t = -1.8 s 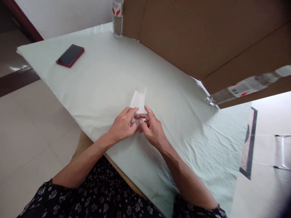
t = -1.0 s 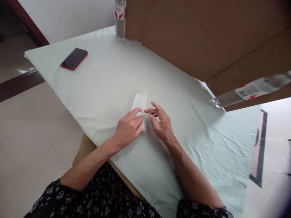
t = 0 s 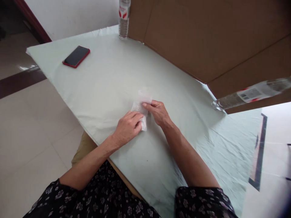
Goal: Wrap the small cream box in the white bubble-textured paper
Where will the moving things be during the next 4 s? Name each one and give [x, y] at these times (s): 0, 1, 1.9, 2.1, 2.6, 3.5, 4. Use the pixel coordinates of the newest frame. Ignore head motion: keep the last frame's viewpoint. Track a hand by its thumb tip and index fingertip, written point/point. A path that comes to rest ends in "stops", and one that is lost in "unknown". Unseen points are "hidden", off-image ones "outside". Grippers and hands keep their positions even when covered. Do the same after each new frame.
white bubble-textured paper: [143, 108] [140, 118] [142, 117] [141, 117] [140, 118] [137, 119] [136, 118]
left hand: [138, 121]/[144, 118] [132, 127]/[137, 110] [142, 123]/[142, 103] [142, 123]/[141, 103] [142, 122]/[138, 100] [138, 116]/[137, 103] [135, 114]/[136, 104]
right hand: [142, 104]/[141, 106] [142, 123]/[138, 117] [146, 115]/[142, 116] [145, 113]/[142, 115] [141, 110]/[140, 113] [141, 113]/[136, 112] [140, 115]/[136, 115]

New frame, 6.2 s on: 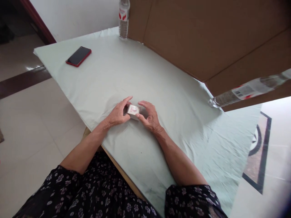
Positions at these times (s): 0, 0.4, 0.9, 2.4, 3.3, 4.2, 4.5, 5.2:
small cream box with red logo: [133, 111] [133, 112] [133, 111] [132, 117] [136, 111] [136, 111] [136, 111] [172, 101]
white bubble-textured paper: [134, 111] [133, 112] [132, 111] [135, 108] [138, 101] [142, 109] [137, 109] [137, 109]
left hand: [128, 116]/[133, 97] [130, 115]/[133, 98] [131, 116]/[134, 99] [130, 104]/[135, 100] [118, 99]/[117, 95] [130, 112]/[136, 108] [128, 117]/[131, 113] [127, 121]/[128, 112]
right hand: [135, 115]/[136, 104] [136, 113]/[136, 108] [136, 111]/[136, 109] [138, 100]/[146, 104] [159, 104]/[159, 104] [142, 115]/[143, 118] [137, 119]/[138, 106] [163, 105]/[170, 96]

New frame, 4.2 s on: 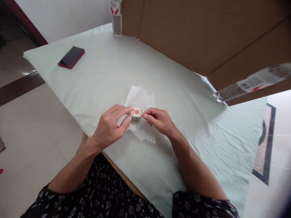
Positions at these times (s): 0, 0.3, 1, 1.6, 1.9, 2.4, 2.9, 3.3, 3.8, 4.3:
small cream box with red logo: [136, 113] [135, 113] [173, 99] [173, 99] [173, 99] [158, 102] [135, 114] [134, 115] stops
white bubble-textured paper: [141, 113] [135, 112] [135, 112] [135, 112] [135, 112] [135, 112] [135, 112] [135, 112] [135, 112] [134, 105]
left hand: [128, 115]/[135, 111] [127, 120]/[131, 115] [127, 124]/[127, 113] [128, 118]/[129, 111] [130, 127]/[127, 110] [130, 128]/[127, 108] unknown
right hand: [142, 116]/[143, 120] [137, 121]/[138, 107] [164, 104]/[170, 94] [134, 125]/[136, 110] [164, 105]/[173, 94] [157, 110]/[160, 99] [137, 119]/[137, 107] [136, 120]/[134, 108] [137, 141]/[135, 131] [142, 116]/[142, 118]

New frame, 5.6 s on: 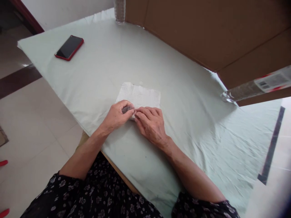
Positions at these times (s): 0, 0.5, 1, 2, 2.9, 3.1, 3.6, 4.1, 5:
white bubble-textured paper: [139, 102] [137, 102] [139, 102] [148, 103] [145, 108] [144, 107] [145, 109] [138, 102] [139, 102]
left hand: [133, 111]/[133, 108] [117, 110]/[114, 101] [123, 110]/[116, 113] [130, 116]/[138, 115] [133, 114]/[137, 116] [132, 115]/[137, 116] [132, 115]/[137, 116] [134, 115]/[139, 116] [135, 114]/[137, 113]
right hand: [136, 117]/[132, 115] [133, 116]/[130, 112] [133, 115]/[130, 113] [140, 115]/[135, 115] [156, 114]/[167, 105] [151, 116]/[161, 106] [150, 113]/[155, 98] [141, 111]/[138, 101] [153, 108]/[150, 96]

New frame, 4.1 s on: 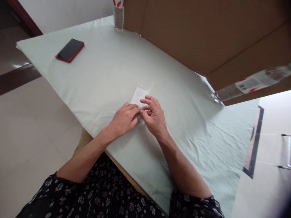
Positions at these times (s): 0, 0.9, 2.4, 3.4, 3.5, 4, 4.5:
white bubble-textured paper: [140, 101] [142, 103] [139, 101] [139, 116] [138, 118] [139, 111] [138, 111]
left hand: [134, 114]/[139, 115] [135, 113]/[138, 112] [139, 112]/[144, 107] [138, 114]/[134, 111] [135, 115]/[133, 112] [135, 111]/[136, 107] [137, 113]/[133, 105]
right hand: [141, 110]/[139, 101] [152, 108]/[149, 97] [137, 100]/[143, 101] [142, 116]/[136, 112] [140, 121]/[135, 111] [140, 112]/[137, 111] [142, 107]/[140, 108]

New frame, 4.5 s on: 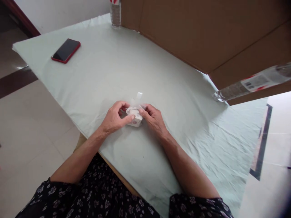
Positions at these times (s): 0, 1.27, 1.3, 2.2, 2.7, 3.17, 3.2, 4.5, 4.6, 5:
small cream box with red logo: [135, 119] [135, 121] [136, 121] [136, 120] [136, 118] [137, 118] [137, 118] [136, 114] [138, 111] [138, 108]
left hand: [133, 115]/[130, 106] [135, 117]/[133, 114] [135, 116]/[133, 114] [136, 114]/[132, 98] [137, 118]/[133, 96] [137, 116]/[134, 96] [137, 115]/[134, 96] [131, 118]/[131, 97] [131, 116]/[130, 95] [129, 112]/[129, 99]
right hand: [139, 109]/[137, 109] [142, 105]/[144, 110] [141, 106]/[143, 110] [136, 118]/[137, 101] [140, 104]/[139, 101] [138, 105]/[138, 106] [138, 105]/[138, 107] [133, 122]/[134, 100] [133, 118]/[135, 98] [138, 118]/[144, 94]

